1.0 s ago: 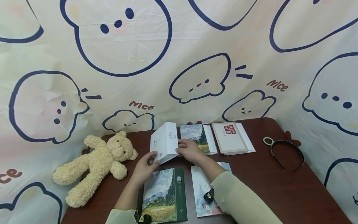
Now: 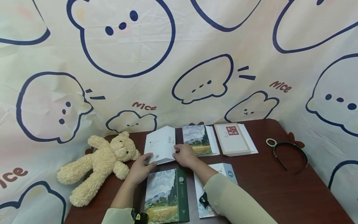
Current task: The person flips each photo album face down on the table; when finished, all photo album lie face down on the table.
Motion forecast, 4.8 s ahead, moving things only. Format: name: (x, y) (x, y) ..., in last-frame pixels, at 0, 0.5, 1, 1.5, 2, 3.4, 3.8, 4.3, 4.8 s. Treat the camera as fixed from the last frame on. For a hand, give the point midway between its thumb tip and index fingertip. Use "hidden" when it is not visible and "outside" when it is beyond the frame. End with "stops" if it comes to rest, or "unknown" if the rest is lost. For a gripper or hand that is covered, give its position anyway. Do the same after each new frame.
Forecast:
left hand: (151, 158) (149, 158) (149, 159) (151, 158) (156, 155) (179, 153) (183, 153) stops
right hand: (169, 150) (169, 151) (169, 154) (171, 154) (178, 151) (202, 147) (202, 147) (201, 149) (199, 151)

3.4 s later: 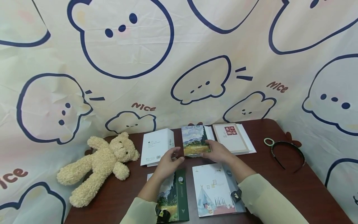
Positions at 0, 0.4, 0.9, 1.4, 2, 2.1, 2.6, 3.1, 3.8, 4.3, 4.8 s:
green photo album with landscape painting cover: (196, 141) (195, 141) (195, 141) (193, 141) (192, 141) (191, 141) (189, 139) (186, 137) (184, 136) (182, 134) (180, 134)
left hand: (178, 153) (183, 153) (185, 153) (183, 152) (181, 151) (180, 151) (178, 149) (175, 146) (173, 144) (173, 142) (174, 141)
right hand: (200, 147) (201, 147) (200, 149) (198, 151) (197, 151) (197, 151) (194, 150) (191, 150) (187, 149) (184, 150) (181, 151)

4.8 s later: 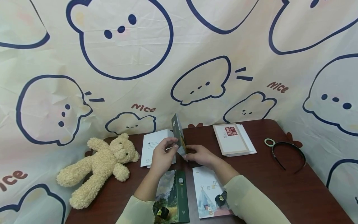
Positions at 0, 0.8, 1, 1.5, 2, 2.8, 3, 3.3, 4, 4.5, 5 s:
green photo album with landscape painting cover: (180, 135) (181, 136) (182, 135) (187, 134) (191, 134) (194, 136) (195, 137) (196, 138) (196, 142) (195, 142) (194, 143)
left hand: (174, 142) (175, 142) (176, 142) (183, 147) (188, 153) (191, 155) (192, 156) (193, 157) (191, 158) stops
right hand: (181, 152) (182, 145) (184, 144) (189, 140) (194, 138) (200, 138) (202, 139) (205, 141) (206, 146) (204, 148) (204, 151)

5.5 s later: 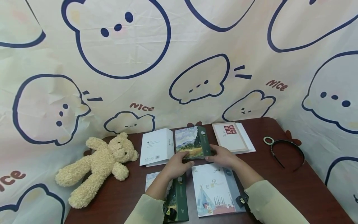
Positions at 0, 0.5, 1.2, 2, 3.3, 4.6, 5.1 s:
beige photo album with red characters: (230, 138) (230, 138) (230, 138) (231, 137) (230, 138) (223, 137) (219, 135)
left hand: (188, 157) (193, 155) (204, 152) (216, 149) (221, 147) (213, 145) (211, 145)
right hand: (204, 151) (207, 150) (220, 145) (236, 143) (240, 144) (230, 144) (225, 145)

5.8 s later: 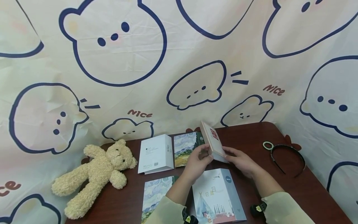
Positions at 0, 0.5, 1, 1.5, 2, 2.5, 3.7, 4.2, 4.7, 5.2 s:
beige photo album with red characters: (214, 141) (212, 140) (212, 140) (215, 139) (218, 139) (221, 140) (228, 144) stops
left hand: (208, 150) (209, 147) (212, 148) (211, 148) (215, 155) (217, 159) (222, 165) stops
right hand: (219, 151) (215, 152) (214, 153) (218, 142) (223, 140) (227, 141) (241, 144) (242, 148) (242, 151) (242, 151)

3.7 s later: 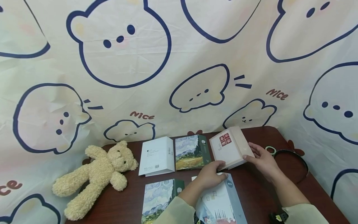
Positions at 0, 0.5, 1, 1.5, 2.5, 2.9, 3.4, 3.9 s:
left hand: (223, 169) (222, 167) (221, 166) (222, 166) (205, 166) (186, 170) (170, 181) (166, 184)
right hand: (243, 149) (244, 152) (244, 155) (244, 155) (239, 162) (227, 170) (217, 177) (213, 178)

